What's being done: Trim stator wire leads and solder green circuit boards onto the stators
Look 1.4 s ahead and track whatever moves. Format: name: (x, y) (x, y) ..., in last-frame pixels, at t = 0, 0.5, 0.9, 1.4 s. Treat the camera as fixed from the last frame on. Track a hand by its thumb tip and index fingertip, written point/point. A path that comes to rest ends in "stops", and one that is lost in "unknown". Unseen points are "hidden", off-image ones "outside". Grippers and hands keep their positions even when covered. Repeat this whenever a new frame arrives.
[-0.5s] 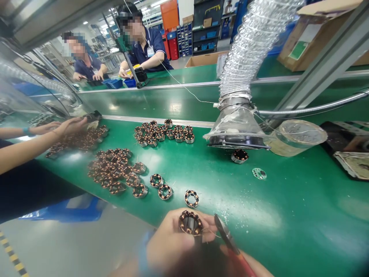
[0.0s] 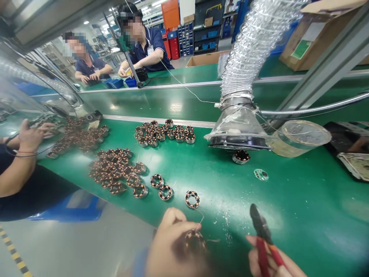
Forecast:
red-handled wire cutters: hidden (321, 248) (329, 253) (288, 230)
copper-wound stator: (193, 245) (175, 202) stops
copper-wound stator: (241, 157) (241, 157) (239, 183) (246, 241)
left hand: (205, 258)/(201, 226) (245, 193)/(245, 170) (249, 190)/(235, 184) (231, 240)/(242, 217)

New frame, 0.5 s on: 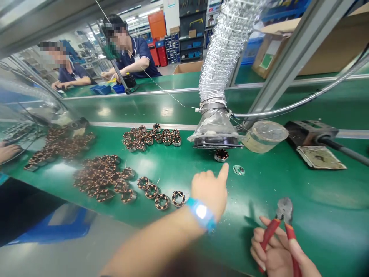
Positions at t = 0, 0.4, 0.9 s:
red-handled wire cutters: (281, 227) (287, 230) (254, 215)
copper-wound stator: (221, 155) (218, 179) (221, 228)
left hand: (222, 187)/(222, 167) (227, 185)/(216, 180) (211, 231)/(217, 207)
right hand: (289, 233)/(264, 221) (292, 235)/(268, 223) (241, 228)/(236, 209)

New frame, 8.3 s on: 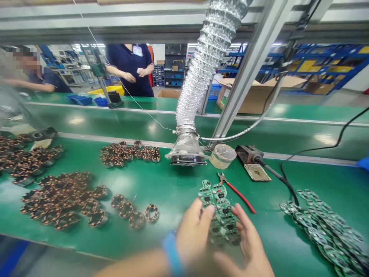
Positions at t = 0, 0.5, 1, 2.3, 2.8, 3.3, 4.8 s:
panel of green circuit boards: (220, 215) (194, 209) (191, 208) hidden hidden (192, 199) (246, 222)
left hand: (216, 206)/(220, 204) (202, 204)/(198, 195) (204, 216)/(197, 199) unknown

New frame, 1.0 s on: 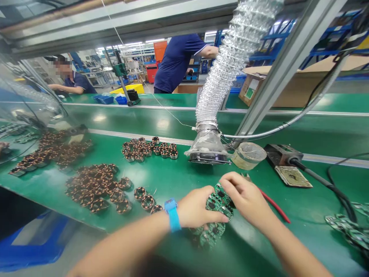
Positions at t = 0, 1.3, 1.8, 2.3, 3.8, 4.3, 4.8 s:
panel of green circuit boards: (216, 212) hidden hidden (216, 201) (284, 236) (217, 209) (213, 210)

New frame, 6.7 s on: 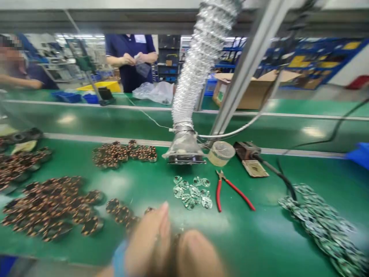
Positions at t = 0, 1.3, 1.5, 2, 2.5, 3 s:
soldering iron: (262, 161) (268, 190) (225, 202) (219, 206) (225, 221) (194, 231)
round green circuit board: (206, 202) (206, 202) (206, 202) (208, 208) (211, 217) (180, 238)
left hand: (166, 204)/(165, 233) (165, 254)/(168, 257) (160, 259)/(166, 262) (166, 252)/(166, 258) (168, 248)/(167, 248) (172, 249)/(173, 246)
right hand: (174, 240)/(173, 241) (250, 186)/(256, 178) (215, 207)/(212, 201) (209, 214)/(210, 210) (208, 226)/(214, 220) (187, 250)/(182, 243)

